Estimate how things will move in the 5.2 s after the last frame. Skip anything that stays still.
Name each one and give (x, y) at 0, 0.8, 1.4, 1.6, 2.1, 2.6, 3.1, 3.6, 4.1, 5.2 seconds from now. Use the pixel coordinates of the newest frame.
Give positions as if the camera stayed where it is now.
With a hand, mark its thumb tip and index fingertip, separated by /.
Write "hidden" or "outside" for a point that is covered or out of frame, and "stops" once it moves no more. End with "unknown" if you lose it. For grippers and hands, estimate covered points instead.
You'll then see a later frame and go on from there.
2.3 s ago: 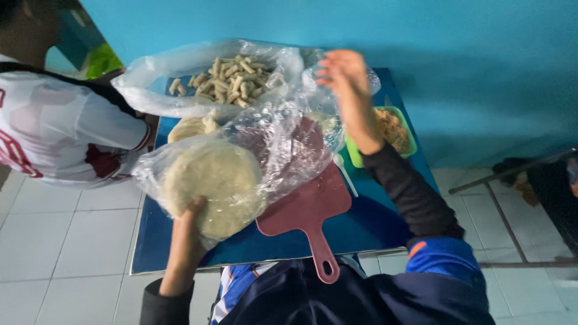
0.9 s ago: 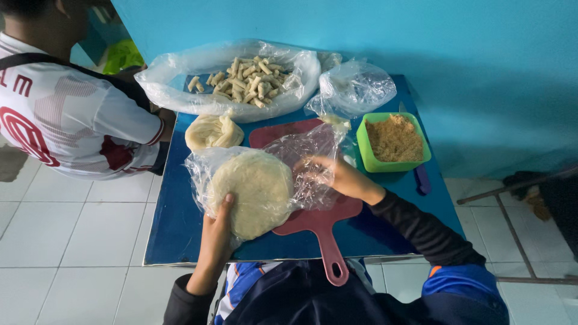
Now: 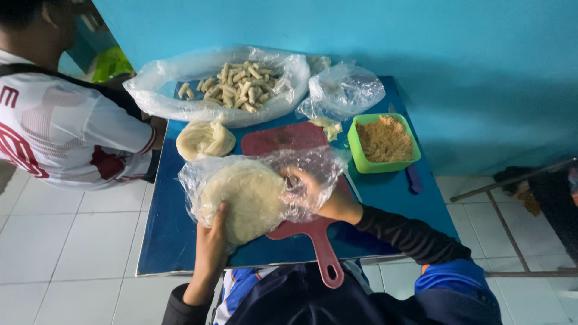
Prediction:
clear plastic bag of round wrappers: (248, 196) (252, 200) (252, 201) (249, 203) (253, 208) (234, 204) (198, 222) (192, 219) (191, 220) (185, 218)
stack of round pale yellow wrappers: (242, 200) (248, 206) (252, 207) (247, 209) (250, 210) (234, 208) (302, 143) (314, 126) (316, 126) (315, 132)
left hand: (224, 205)/(226, 192) (220, 207)/(227, 195) (208, 206)/(225, 197) (201, 206)/(226, 195) (213, 204)/(221, 191) (186, 210)/(186, 197) (165, 223)/(145, 205) (276, 228)/(290, 207) (274, 228)/(294, 209) (267, 166)/(268, 151)
right hand: (281, 199)/(280, 171) (281, 211)/(262, 185) (277, 206)/(263, 186) (275, 212)/(260, 191) (280, 211)/(262, 185) (268, 193)/(251, 185) (326, 139)/(314, 126) (341, 127)/(333, 111) (343, 125)/(333, 110) (342, 132)/(332, 118)

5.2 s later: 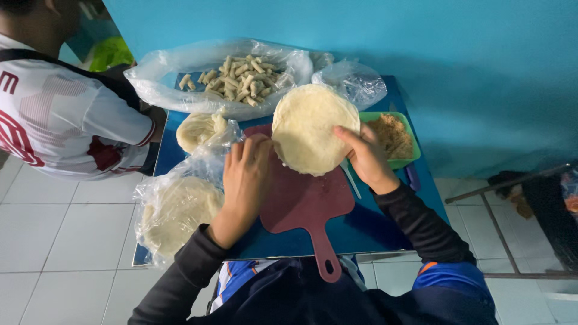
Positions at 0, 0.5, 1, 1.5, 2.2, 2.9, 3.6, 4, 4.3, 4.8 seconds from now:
stack of round pale yellow wrappers: (314, 129) (285, 152) (286, 156) (285, 157) (286, 158) (281, 158) (285, 164) (286, 163) (286, 170) (293, 177)
left hand: (265, 162)/(267, 146) (232, 148)/(286, 144) (278, 189)/(290, 157) (290, 188)/(293, 170) (291, 189)/(294, 168) (286, 186)/(288, 164) (282, 181)/(287, 170) (285, 177)/(285, 157) (282, 173)/(284, 159) (284, 175)/(280, 156)
right hand: (342, 130)/(333, 116) (304, 170)/(289, 159) (296, 194)/(296, 177) (301, 180)/(301, 178) (300, 180)/(302, 176) (299, 178)/(298, 174) (306, 164)/(307, 163) (292, 182)/(292, 168) (313, 157)/(314, 156) (290, 182)/(288, 169)

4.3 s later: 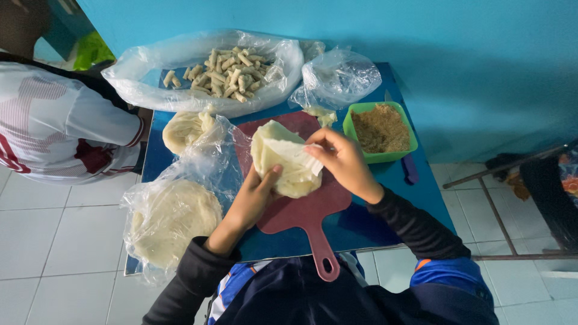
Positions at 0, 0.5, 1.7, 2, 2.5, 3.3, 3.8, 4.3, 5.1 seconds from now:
stack of round pale yellow wrappers: (282, 163) (290, 171) (267, 160) (266, 160) (290, 185) (278, 184) (247, 157) (272, 190) (221, 157)
thin round spring roll wrapper: (294, 155) (294, 155) (295, 145) (291, 151) (295, 164) (313, 147) (335, 119) (329, 122) (282, 142)
left hand: (277, 167)/(279, 153) (280, 169)/(275, 150) (256, 166)/(262, 152) (262, 164)/(264, 147) (284, 181)/(280, 156) (262, 168)/(267, 152) (211, 155)/(220, 145) (246, 168)/(260, 160) (191, 155)/(203, 144)
right hand: (309, 150)/(309, 149) (286, 176)/(283, 163) (319, 143)/(311, 133) (303, 157)/(298, 143) (306, 164)/(298, 157) (341, 125)/(329, 120) (360, 101)/(345, 98) (352, 106)/(328, 104) (285, 167)/(269, 151)

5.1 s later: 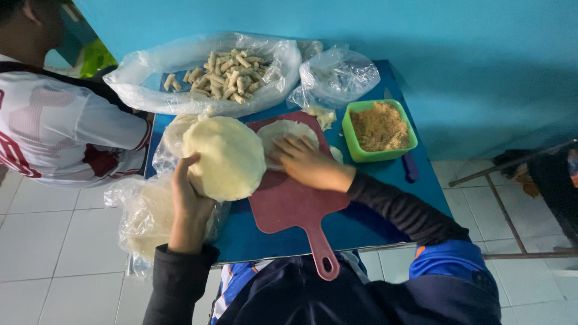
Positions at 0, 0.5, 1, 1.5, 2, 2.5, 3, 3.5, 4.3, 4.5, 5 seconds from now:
stack of round pale yellow wrappers: (224, 158) (218, 154) (234, 148) (255, 154) (260, 160) (258, 163) (270, 173) (246, 156) (226, 145) (220, 143) (213, 146)
thin round spring roll wrapper: (284, 142) (283, 142) (287, 152) (291, 167) stops
thin round spring roll wrapper: hidden hidden hidden hidden (269, 143) (278, 147) (272, 146) (284, 138) (290, 136) (300, 123) (315, 120)
left hand: (194, 156)/(206, 146) (190, 155)/(202, 144) (207, 150)/(224, 139) (245, 175)/(244, 143) (250, 174)/(245, 143) (239, 164)/(246, 147) (273, 168)/(262, 151) (222, 151)/(234, 143) (193, 153)/(206, 145) (185, 155)/(198, 140) (179, 151)/(194, 134)
right hand: (287, 167)/(271, 151) (284, 173)/(280, 162) (280, 183)/(286, 176) (264, 177)/(271, 163) (276, 149)/(280, 140) (287, 143)/(286, 137) (276, 154)/(275, 146) (301, 126)/(299, 130) (309, 124)/(295, 113) (323, 110)/(314, 102) (320, 113)/(314, 91)

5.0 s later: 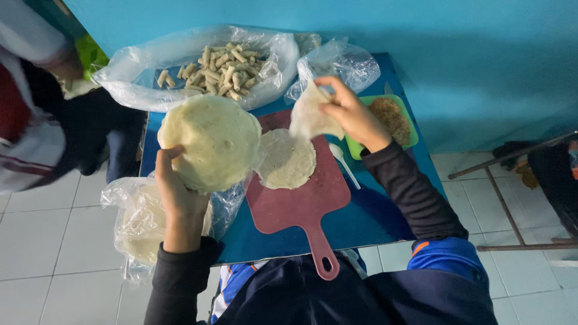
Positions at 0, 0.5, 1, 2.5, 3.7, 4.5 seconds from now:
stack of round pale yellow wrappers: (210, 143) (238, 235) (214, 166) (214, 160) (249, 157) (272, 155)
thin round spring roll wrapper: (313, 114) (272, 164) (279, 157) (283, 159) (291, 158) (291, 152)
left hand: (175, 148)/(191, 130) (221, 189)/(232, 187) (179, 154)/(196, 150) (177, 155)/(197, 146) (224, 152)/(245, 142) (266, 171)/(264, 136)
right hand: (319, 107)/(313, 84) (277, 178)/(263, 157) (281, 182)/(265, 168) (316, 163)/(322, 159) (310, 150)/(313, 140) (285, 173)/(285, 165)

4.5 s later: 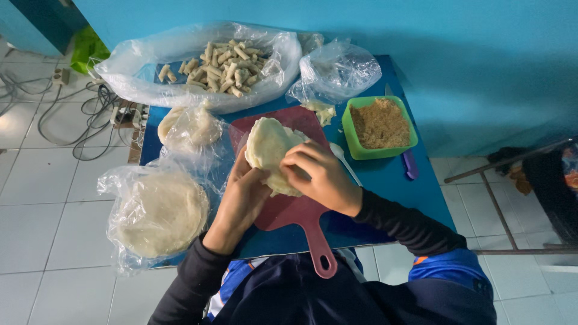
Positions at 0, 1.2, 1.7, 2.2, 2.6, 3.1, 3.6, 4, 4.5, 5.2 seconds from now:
stack of round pale yellow wrappers: (271, 153) (277, 169) (274, 176) (223, 170) (220, 175) (231, 210) (203, 185) (214, 183) (224, 183) (179, 150)
thin round spring roll wrapper: hidden (292, 148) (298, 146) (319, 125) (286, 108) (276, 155) (277, 155) stops
left hand: (264, 170)/(263, 135) (270, 176)/(262, 141) (256, 179)/(259, 143) (188, 179)/(200, 147) (187, 173)/(199, 150) (211, 191)/(226, 168) (171, 181)/(186, 157) (184, 180)/(199, 153) (190, 181)/(203, 148) (147, 168)/(146, 125)
right hand: (283, 172)/(284, 164) (307, 127)/(298, 131) (309, 130)/(306, 128) (334, 112)/(324, 91) (301, 128)/(281, 104) (285, 171)/(280, 165) (288, 186)/(278, 177) (310, 164)/(304, 160) (306, 174)/(305, 171) (290, 170)/(278, 163)

